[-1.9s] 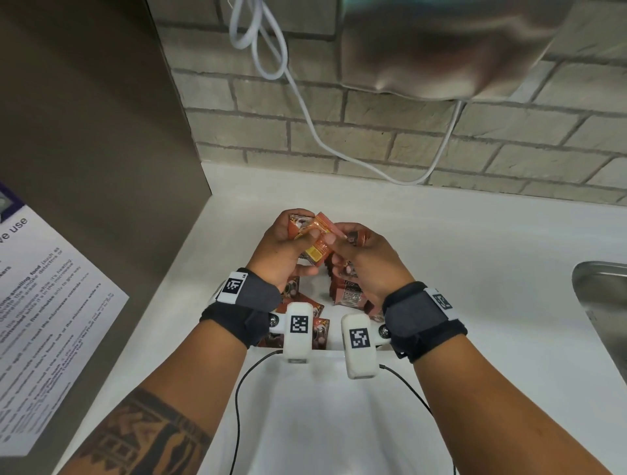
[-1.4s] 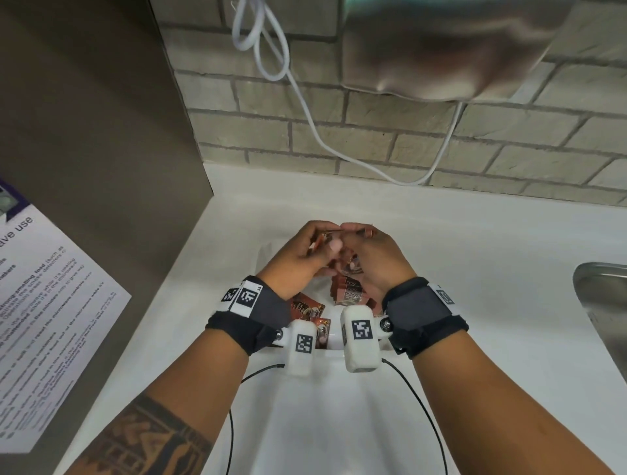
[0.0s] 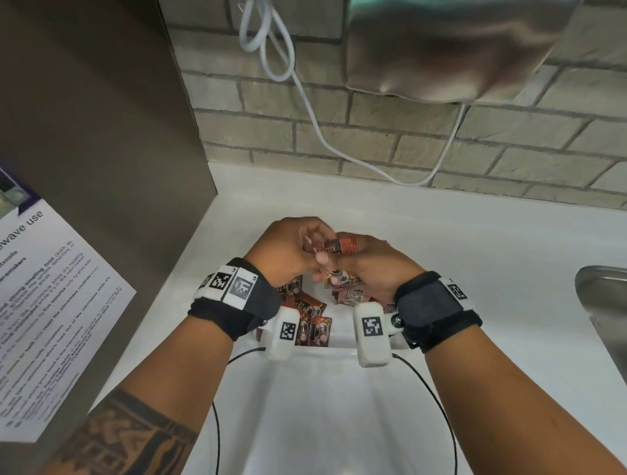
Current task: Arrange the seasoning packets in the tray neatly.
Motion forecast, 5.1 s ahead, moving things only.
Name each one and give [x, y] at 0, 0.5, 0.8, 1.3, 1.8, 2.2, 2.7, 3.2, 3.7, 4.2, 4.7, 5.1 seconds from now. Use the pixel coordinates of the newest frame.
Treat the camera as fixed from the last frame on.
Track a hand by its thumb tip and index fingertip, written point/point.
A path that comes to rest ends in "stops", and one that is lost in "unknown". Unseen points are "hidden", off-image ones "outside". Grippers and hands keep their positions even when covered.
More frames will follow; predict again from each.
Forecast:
bunch of orange seasoning packets: [336, 251] [346, 263] [339, 260] [319, 232] [328, 230] [321, 224] [270, 228] [279, 232] [288, 236] [296, 239] [297, 226] [291, 275]
single orange seasoning packet: hidden hidden hidden hidden hidden hidden [317, 220] [314, 250] [314, 248] [317, 247] [317, 247] hidden
left hand: [333, 263]/[336, 239] [349, 282]/[372, 225] [331, 276]/[364, 216] [331, 216]/[344, 207] [345, 232]/[345, 218] [334, 235]/[334, 207] [286, 241]/[284, 236] [309, 271]/[300, 277] [313, 267]/[302, 275] [312, 247]/[313, 244] [312, 243]/[312, 230] [311, 260]/[293, 272]
right hand: [315, 257]/[315, 253] [325, 256]/[316, 245] [330, 247]/[326, 245] [318, 227]/[319, 213] [338, 218]/[337, 212] [331, 214]/[333, 206] [327, 205]/[320, 207] [316, 237]/[324, 241] [314, 238]/[310, 234] [304, 233]/[309, 230] [314, 215]/[315, 215] [326, 231]/[319, 238]

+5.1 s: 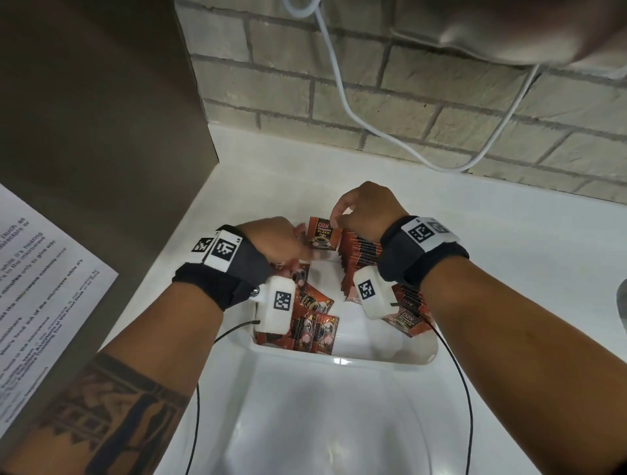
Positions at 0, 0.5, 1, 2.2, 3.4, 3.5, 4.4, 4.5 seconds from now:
bunch of orange seasoning packets: [297, 266] hidden hidden hidden [316, 230] [318, 228] [302, 260] hidden
left hand: [321, 251]/[300, 263] [330, 261]/[315, 269] [319, 262]/[309, 269] [322, 263]/[307, 268] [325, 254]/[336, 247] [329, 250]/[339, 239] [322, 264]/[299, 265] [328, 271]/[310, 271]

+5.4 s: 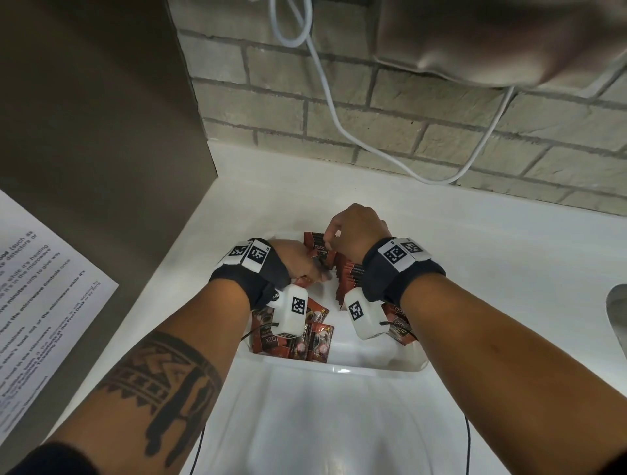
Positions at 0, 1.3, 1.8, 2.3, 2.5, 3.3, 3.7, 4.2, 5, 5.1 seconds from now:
bunch of orange seasoning packets: [312, 328] [312, 328] [312, 328] [312, 328] [312, 328] [295, 325] [284, 327] [348, 319] [345, 302] [343, 297]
left hand: [335, 277]/[310, 285] [312, 264]/[283, 268] [316, 269]/[319, 269] [316, 275]/[313, 274] [315, 271]/[310, 271] [277, 298]/[279, 298] [293, 305]/[284, 301] [289, 293]/[308, 281] [303, 267]/[309, 278] [319, 235]/[330, 255]
right hand: [335, 239]/[330, 243] [333, 227]/[328, 229] [332, 239]/[329, 242] [337, 239]/[327, 244] [345, 231]/[328, 240] [285, 337]/[301, 314] [279, 334]/[286, 331] [357, 315]/[365, 329] [353, 299]/[352, 300] [352, 293]/[349, 292]

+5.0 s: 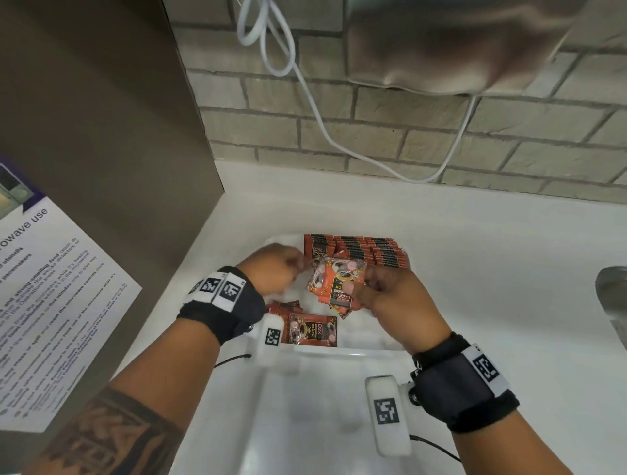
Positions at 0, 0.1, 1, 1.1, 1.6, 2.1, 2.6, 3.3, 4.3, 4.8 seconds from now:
bunch of orange seasoning packets: [337, 282] [335, 277] [327, 246] [325, 245] [319, 244] [321, 244] [326, 232] [322, 238] [330, 251] [326, 252]
left hand: [304, 262]/[310, 272] [314, 230]/[326, 249] [308, 234]/[310, 217] [305, 236]/[307, 215] [307, 246]/[308, 214] [306, 246]/[300, 210] [331, 248]/[317, 207] [319, 243]/[307, 210] [313, 243]/[317, 234] [317, 238]/[320, 243]
right hand: [347, 284]/[347, 286] [346, 278]/[343, 278] [356, 250]/[359, 239] [349, 245]/[355, 234] [351, 243]/[356, 236] [348, 261]/[350, 241] [330, 246]/[339, 237] [342, 243]/[346, 231] [354, 236]/[356, 224] [336, 261]/[350, 223]

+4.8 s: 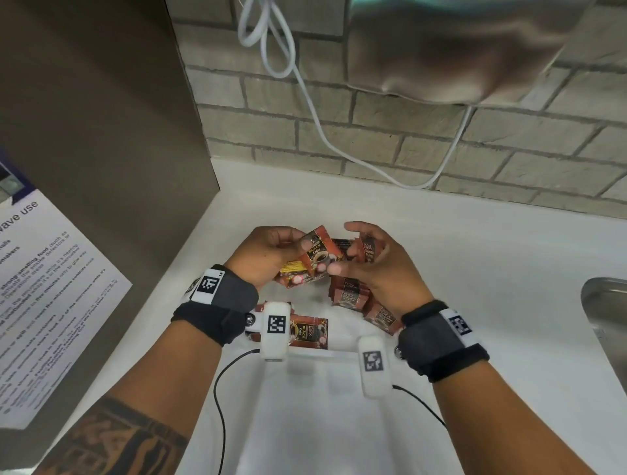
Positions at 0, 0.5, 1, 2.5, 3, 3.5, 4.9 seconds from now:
bunch of orange seasoning packets: [319, 255] [324, 263] [340, 256] [344, 276] [322, 239] [315, 242] [282, 299]
left hand: [311, 241]/[314, 245] [325, 258]/[329, 234] [339, 240]/[337, 256] [344, 294]/[376, 238] [346, 244]/[310, 178] [327, 234]/[342, 218] [303, 291]/[294, 299]
right hand: [329, 264]/[344, 227] [342, 259]/[340, 242] [331, 268]/[337, 240] [325, 268]/[321, 256] [329, 238]/[320, 239] [322, 238]/[318, 229] [319, 250]/[323, 251]

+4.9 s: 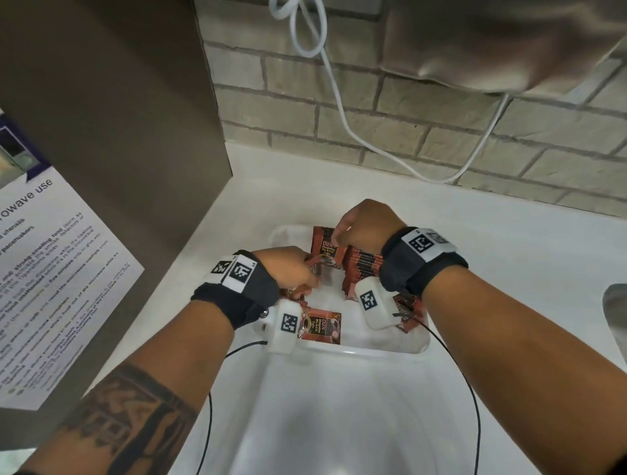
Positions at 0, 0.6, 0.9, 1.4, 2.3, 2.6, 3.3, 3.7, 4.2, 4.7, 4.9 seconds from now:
bunch of orange seasoning packets: [297, 291] [315, 278] [315, 276] [315, 248] [296, 285] [310, 284] [314, 281] stops
left hand: [318, 284]/[309, 291] [336, 275]/[321, 282] [337, 275]/[319, 282] [329, 261]/[335, 255] [313, 282]/[300, 288] [325, 283]/[313, 289] [331, 279]/[314, 284] [331, 273]/[316, 280] stops
right hand: [338, 242]/[340, 244] [340, 247]/[335, 250] [344, 233]/[333, 237] [330, 245]/[333, 239] [344, 236]/[344, 242] [342, 243]/[339, 246] [344, 241]/[340, 244] [348, 243]/[340, 244] stops

